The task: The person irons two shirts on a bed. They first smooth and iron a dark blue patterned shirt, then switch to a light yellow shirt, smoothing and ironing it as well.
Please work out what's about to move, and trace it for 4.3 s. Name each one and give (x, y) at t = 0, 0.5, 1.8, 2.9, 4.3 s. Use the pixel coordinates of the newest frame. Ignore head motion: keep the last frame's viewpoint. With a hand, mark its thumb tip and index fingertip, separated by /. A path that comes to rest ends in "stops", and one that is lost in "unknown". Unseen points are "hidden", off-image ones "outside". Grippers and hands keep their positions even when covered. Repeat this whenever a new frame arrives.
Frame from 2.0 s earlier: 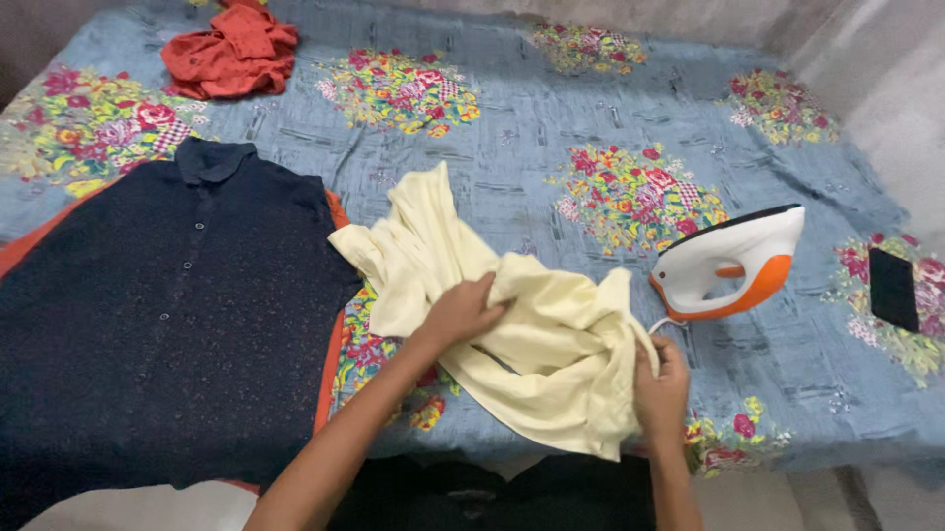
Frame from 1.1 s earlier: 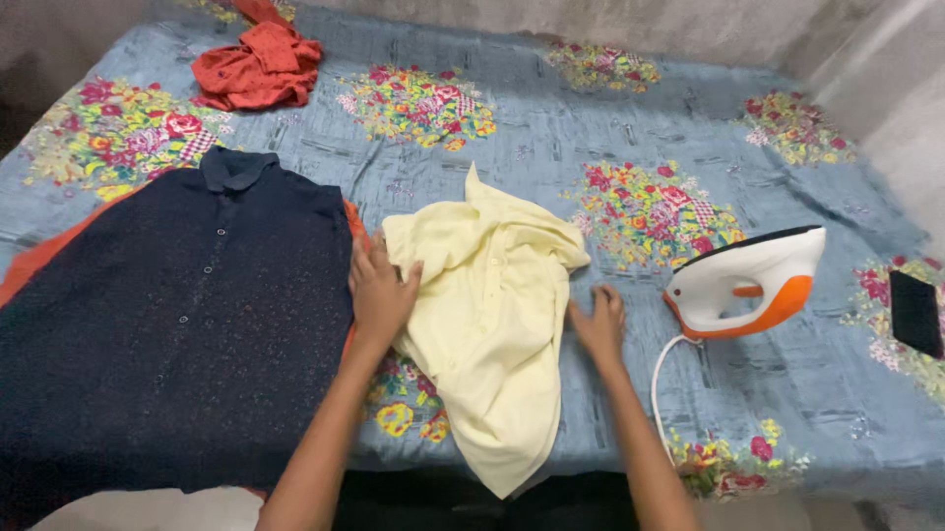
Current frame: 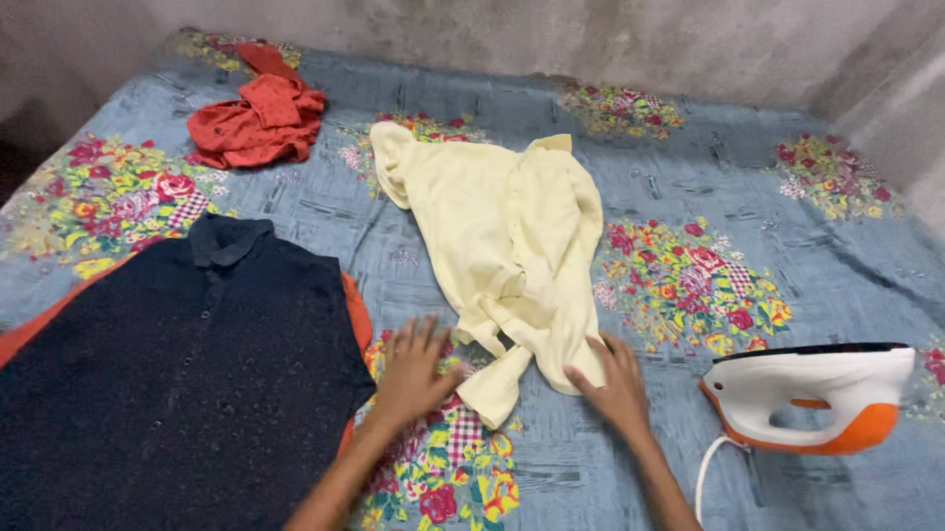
light yellow shirt: (509, 251) (516, 235) (538, 251) (506, 268) (551, 360)
left hand: (462, 370)/(442, 327) (516, 352)/(502, 333) (520, 343)/(480, 314) (392, 371)/(361, 343) outside/(478, 502)
right hand: (572, 372)/(593, 341) (622, 331)/(619, 319) (615, 372)/(645, 345) (648, 340)/(652, 322) outside/(645, 517)

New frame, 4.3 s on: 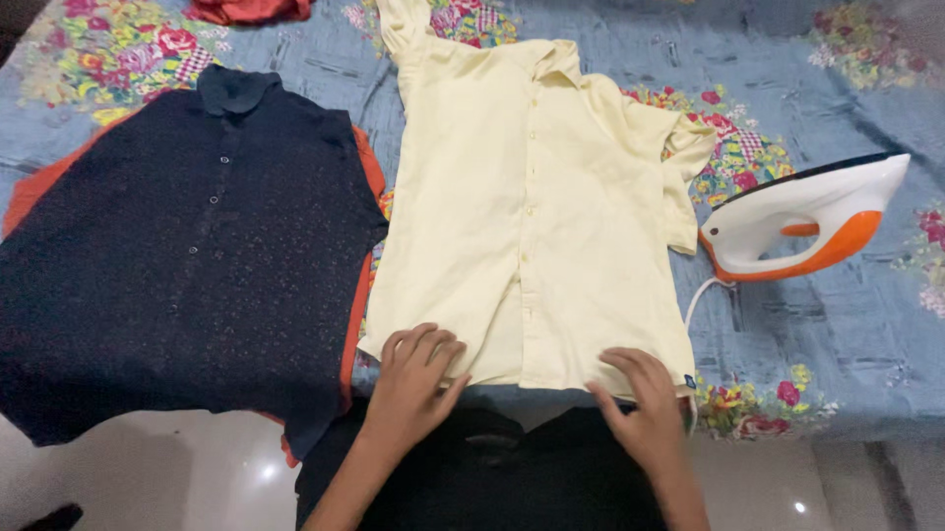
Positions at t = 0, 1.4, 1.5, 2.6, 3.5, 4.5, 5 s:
left hand: (463, 379)/(460, 342) (426, 342)/(431, 341) (422, 343)/(421, 335) (530, 412)/(521, 401) (554, 376)/(550, 321) (568, 299)/(561, 251) (568, 307)/(557, 264)
right hand: (596, 386)/(611, 359) (578, 384)/(572, 374) (574, 385)/(571, 376) (545, 402)/(548, 390) (618, 357)/(636, 321) (567, 271)/(568, 244) (589, 262)/(594, 231)

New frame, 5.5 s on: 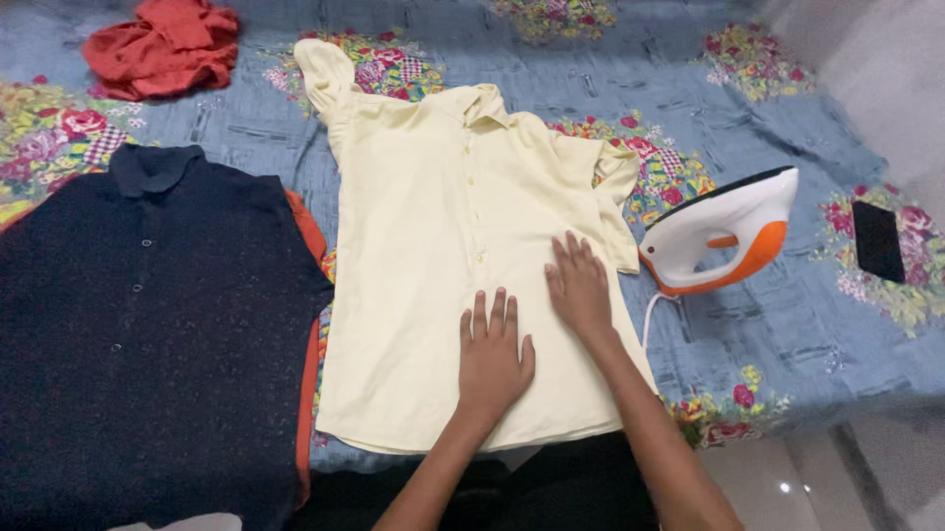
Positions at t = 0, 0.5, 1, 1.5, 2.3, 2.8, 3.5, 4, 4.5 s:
left hand: (525, 338)/(506, 295) (477, 240)/(472, 222) (468, 233)/(484, 209) (477, 236)/(478, 212) (481, 238)/(479, 209) (478, 232)/(474, 207) (445, 357)/(437, 314) (451, 474)/(444, 412) (429, 455)/(433, 441)
right hand: (547, 268)/(555, 239) (506, 258)/(512, 232) (495, 257)/(508, 237) (499, 235)/(504, 228) (491, 225)/(492, 209) (489, 214)/(490, 200) (490, 224)/(491, 204) (536, 369)/(533, 327) (574, 434)/(558, 415)

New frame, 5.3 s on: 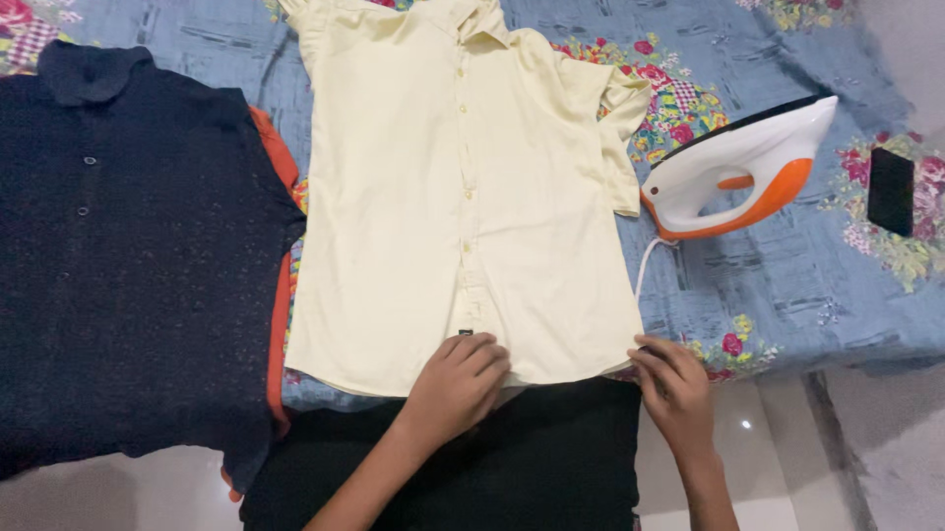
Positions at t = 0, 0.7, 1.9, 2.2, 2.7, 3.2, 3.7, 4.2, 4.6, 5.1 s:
light yellow shirt: (470, 199) (485, 215) (486, 229) (487, 232) (488, 227) (486, 201) (495, 197) (488, 173) (488, 190) (485, 197)
left hand: (505, 382)/(504, 366) (403, 430)/(408, 362) (454, 258)/(444, 215) (457, 252)/(444, 225) (461, 122)/(442, 88) (464, 97)/(448, 69) (463, 76)/(454, 72) (453, 60)/(434, 33) (454, 61)/(431, 50) (445, 76)/(434, 66)
right hand: (641, 364)/(638, 350) (484, 413)/(481, 377) (494, 221)/(504, 192) (494, 226)/(504, 196) (494, 231)/(505, 200) (499, 238)/(509, 201) (497, 60)/(528, 47) (515, 69)/(510, 56) (511, 116)/(506, 125) (501, 144)/(495, 118)

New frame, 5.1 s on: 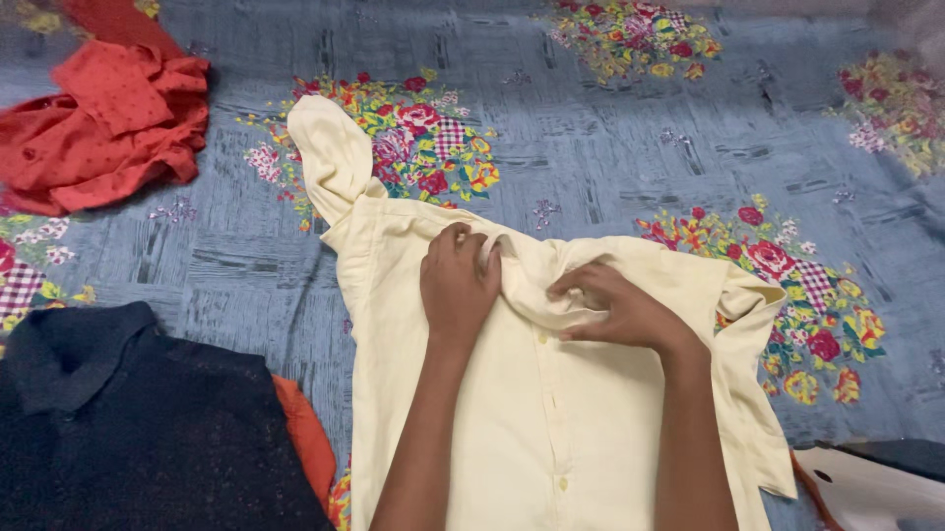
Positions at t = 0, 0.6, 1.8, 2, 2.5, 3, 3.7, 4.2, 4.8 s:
light yellow shirt: (554, 416) (548, 419) (545, 424) (539, 421) (537, 425) (542, 429) (541, 423) (533, 428) (533, 430)
left hand: (496, 254)/(483, 240) (467, 240)/(480, 253) (491, 251)/(442, 228) (475, 267)/(452, 256) (458, 245)/(419, 199) (483, 266)/(470, 241) (509, 285)/(493, 237) (504, 284)/(489, 243) (420, 508)/(402, 450)
right hand: (568, 338)/(559, 300) (621, 245)/(610, 245) (604, 255)/(613, 209) (611, 256)/(624, 205) (616, 249)/(630, 208) (574, 265)/(566, 233) (538, 259)/(536, 229) (530, 311)/(525, 275) outside

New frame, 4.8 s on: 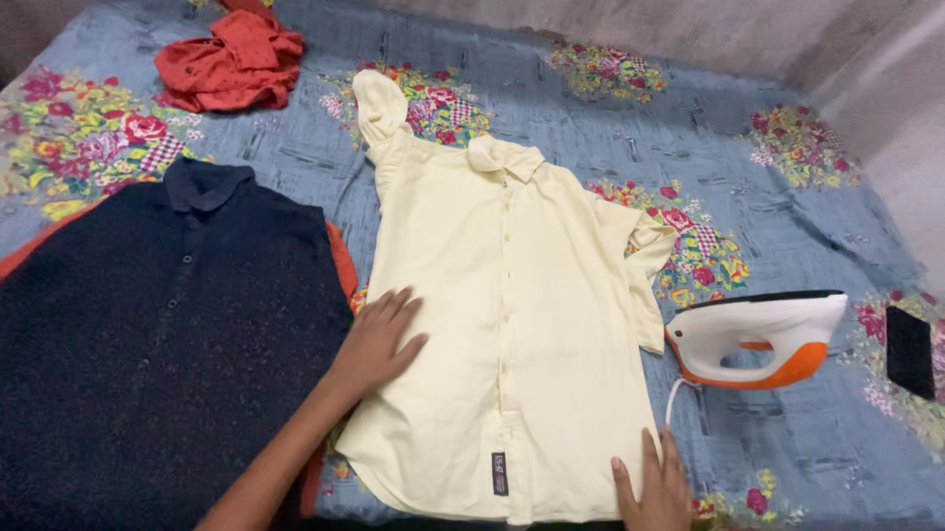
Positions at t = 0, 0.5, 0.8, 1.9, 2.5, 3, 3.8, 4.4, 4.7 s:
light yellow shirt: (506, 313) (497, 355) (494, 364) (507, 366) (502, 354) (501, 355) (512, 348) stops
white and orange iron: (754, 341) (754, 341) (754, 341) (754, 341) (754, 341) (754, 341) (754, 320) (660, 484) (613, 468)
left hand: (421, 337)/(414, 299) (357, 453)/(352, 442) (335, 470)/(345, 463) (513, 507)/(512, 446) (487, 412)/(487, 397) (485, 417)/(479, 406) (580, 454)/(576, 398) (548, 500)/(542, 417) outside/(541, 441)
right hand: (616, 464)/(647, 430) (677, 473)/(692, 468) (678, 472)/(672, 466) (544, 490)/(553, 443) (502, 420)/(506, 403) (497, 423)/(498, 410) (708, 368)/(755, 365) (687, 495)/(708, 442) (630, 471)/(648, 415)

